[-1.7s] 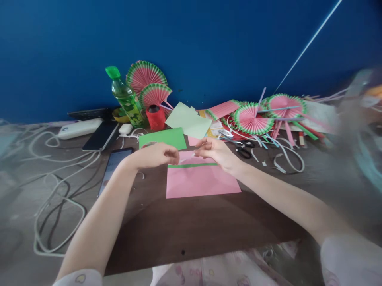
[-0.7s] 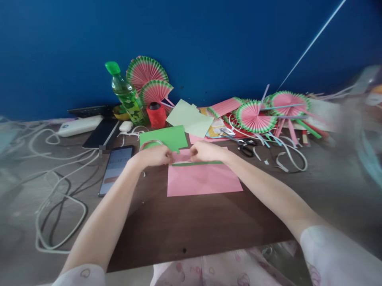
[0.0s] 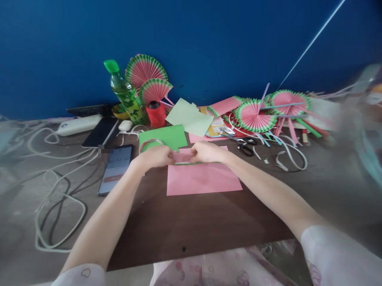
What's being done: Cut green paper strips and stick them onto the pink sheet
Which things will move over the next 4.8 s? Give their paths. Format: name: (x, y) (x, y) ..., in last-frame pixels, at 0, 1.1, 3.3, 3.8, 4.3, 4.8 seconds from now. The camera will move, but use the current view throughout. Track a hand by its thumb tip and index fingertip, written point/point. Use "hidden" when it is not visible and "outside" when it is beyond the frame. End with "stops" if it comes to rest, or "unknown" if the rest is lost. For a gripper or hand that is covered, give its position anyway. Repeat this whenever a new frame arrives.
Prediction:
roll of double-sided tape: (152, 146) (152, 146) (160, 146) (160, 142) (181, 145) (183, 145)
left hand: (175, 162)/(167, 165) (174, 162)/(168, 166) (164, 153)/(161, 157) (160, 152)/(161, 151) (180, 157)/(184, 154) (178, 149)/(188, 152)
right hand: (191, 163)/(199, 161) (190, 163)/(200, 161) (194, 164)/(201, 161) (196, 147)/(198, 151) (192, 138)/(185, 136) (197, 131)/(201, 133)

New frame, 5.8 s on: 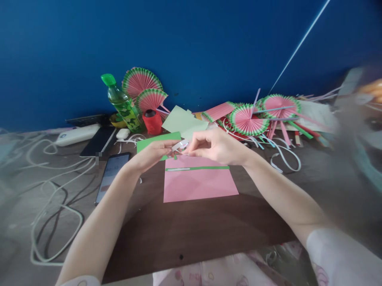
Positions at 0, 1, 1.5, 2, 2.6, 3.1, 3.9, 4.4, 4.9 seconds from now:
roll of double-sided tape: (178, 147) (177, 145) (178, 143) (176, 141) (158, 144) (157, 146) (156, 149) stops
long white tape piece: hidden hidden hidden hidden (179, 149) (184, 145) (202, 153) (206, 165) (202, 162)
right hand: (190, 155)/(193, 156) (193, 156)/(192, 163) (195, 156)/(188, 163) (190, 158)/(185, 164) (190, 145)/(194, 147) (192, 138)/(192, 140) (211, 152)/(216, 154) (216, 166)/(222, 165) (213, 163)/(219, 163)

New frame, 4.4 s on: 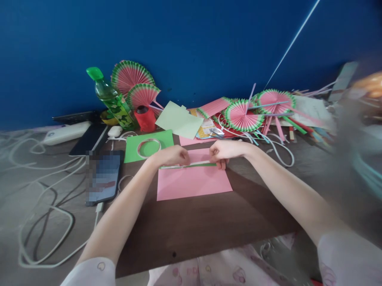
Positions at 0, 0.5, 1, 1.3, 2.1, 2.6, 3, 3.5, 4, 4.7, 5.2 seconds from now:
long white tape piece: (199, 163) (196, 160) (199, 161) (199, 161) (202, 161) (203, 161) (203, 161) (207, 160) stops
left hand: (185, 163)/(188, 166) (183, 160)/(185, 163) (186, 161)/(187, 163) (187, 162)/(188, 163) (188, 163)/(189, 162) (188, 163)/(190, 163) (187, 162)/(189, 163) (195, 160)/(197, 161) stops
right hand: (209, 163)/(215, 163) (207, 161)/(212, 160) (208, 164)/(216, 161) (208, 164)/(215, 162) (211, 164)/(217, 161) (211, 165)/(218, 161) (211, 164)/(218, 161) (220, 162)/(225, 162) (217, 165)/(224, 163) (218, 165)/(225, 163) (217, 163)/(227, 159)

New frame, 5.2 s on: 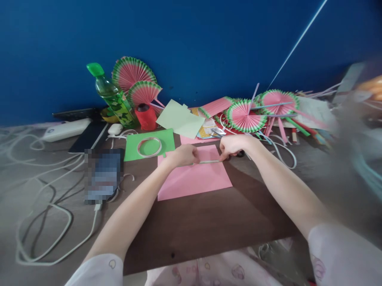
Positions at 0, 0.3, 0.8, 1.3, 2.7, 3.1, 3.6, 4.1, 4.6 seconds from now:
green paper strip: (197, 163) (197, 163) (197, 163) (197, 163) (194, 161) (195, 159) (193, 160) (193, 156) (192, 155)
left hand: (196, 163)/(196, 162) (196, 162)/(196, 162) (197, 162)/(197, 162) (193, 162)/(195, 163) (190, 164)/(190, 161) (191, 163)/(190, 161) (188, 160)/(190, 161) (190, 155)/(189, 156) (189, 154)/(191, 156)
right hand: (217, 164)/(228, 159) (222, 159)/(228, 156) (207, 162)/(216, 156) (208, 162)/(216, 156) (206, 157)/(205, 156) (202, 161)/(201, 158) (200, 161)/(198, 159) (197, 158)/(197, 155) (194, 155)/(194, 156)

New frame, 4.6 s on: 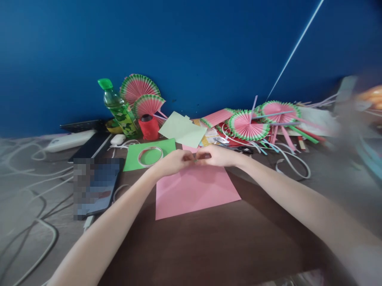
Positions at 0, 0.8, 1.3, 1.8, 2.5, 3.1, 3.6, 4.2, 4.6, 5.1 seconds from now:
green paper strip: (195, 160) (196, 153) (196, 154) (195, 154) (194, 152) (195, 152) (198, 156) (196, 155) (196, 155) (199, 157)
long white tape piece: hidden hidden hidden hidden (200, 145) (245, 133) (236, 150) hidden hidden hidden
left hand: (193, 161)/(194, 165) (192, 157)/(195, 160) (194, 157)/(198, 157) (194, 157)/(198, 158) (190, 157)/(192, 159) (190, 156)/(193, 158) (194, 158)/(196, 160) (191, 156)/(193, 161) (191, 154)/(193, 158) (195, 155)/(196, 159)
right hand: (198, 163)/(198, 164) (199, 153)/(194, 155) (199, 155)/(195, 158) (199, 156)/(196, 159) (206, 144)/(205, 146) (250, 112)/(247, 112) (232, 121)/(222, 121) (204, 154)/(195, 153) (206, 153)/(196, 156) (204, 149)/(201, 151)

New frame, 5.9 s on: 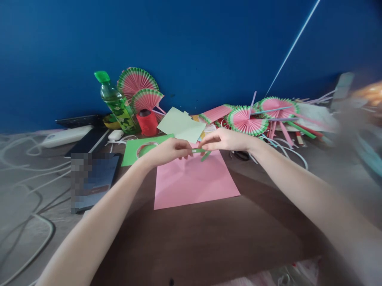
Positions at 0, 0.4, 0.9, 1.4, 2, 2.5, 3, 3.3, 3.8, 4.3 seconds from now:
green paper strip: (196, 150) (200, 153) (196, 147) (198, 150) (197, 147) (196, 147) (193, 152) (191, 163) (191, 165) (186, 166)
short white tape piece: hidden hidden hidden hidden (189, 147) (110, 144) hidden hidden hidden hidden
left hand: (189, 152)/(191, 157) (198, 151)/(198, 158) (194, 144)/(193, 146) (195, 149)/(195, 154) (183, 147)/(182, 151) (141, 140)/(142, 140) (168, 134)/(172, 141) (192, 151)/(196, 159) (186, 168)/(187, 174) (170, 170)/(173, 173)
right hand: (204, 151)/(200, 154) (202, 153)/(197, 157) (202, 148)/(199, 152) (201, 152)/(198, 156) (204, 148)/(203, 153) (207, 148)/(205, 154) (203, 154)/(197, 156) (202, 162)/(193, 166) (201, 163)/(198, 165) (213, 164)/(211, 169)

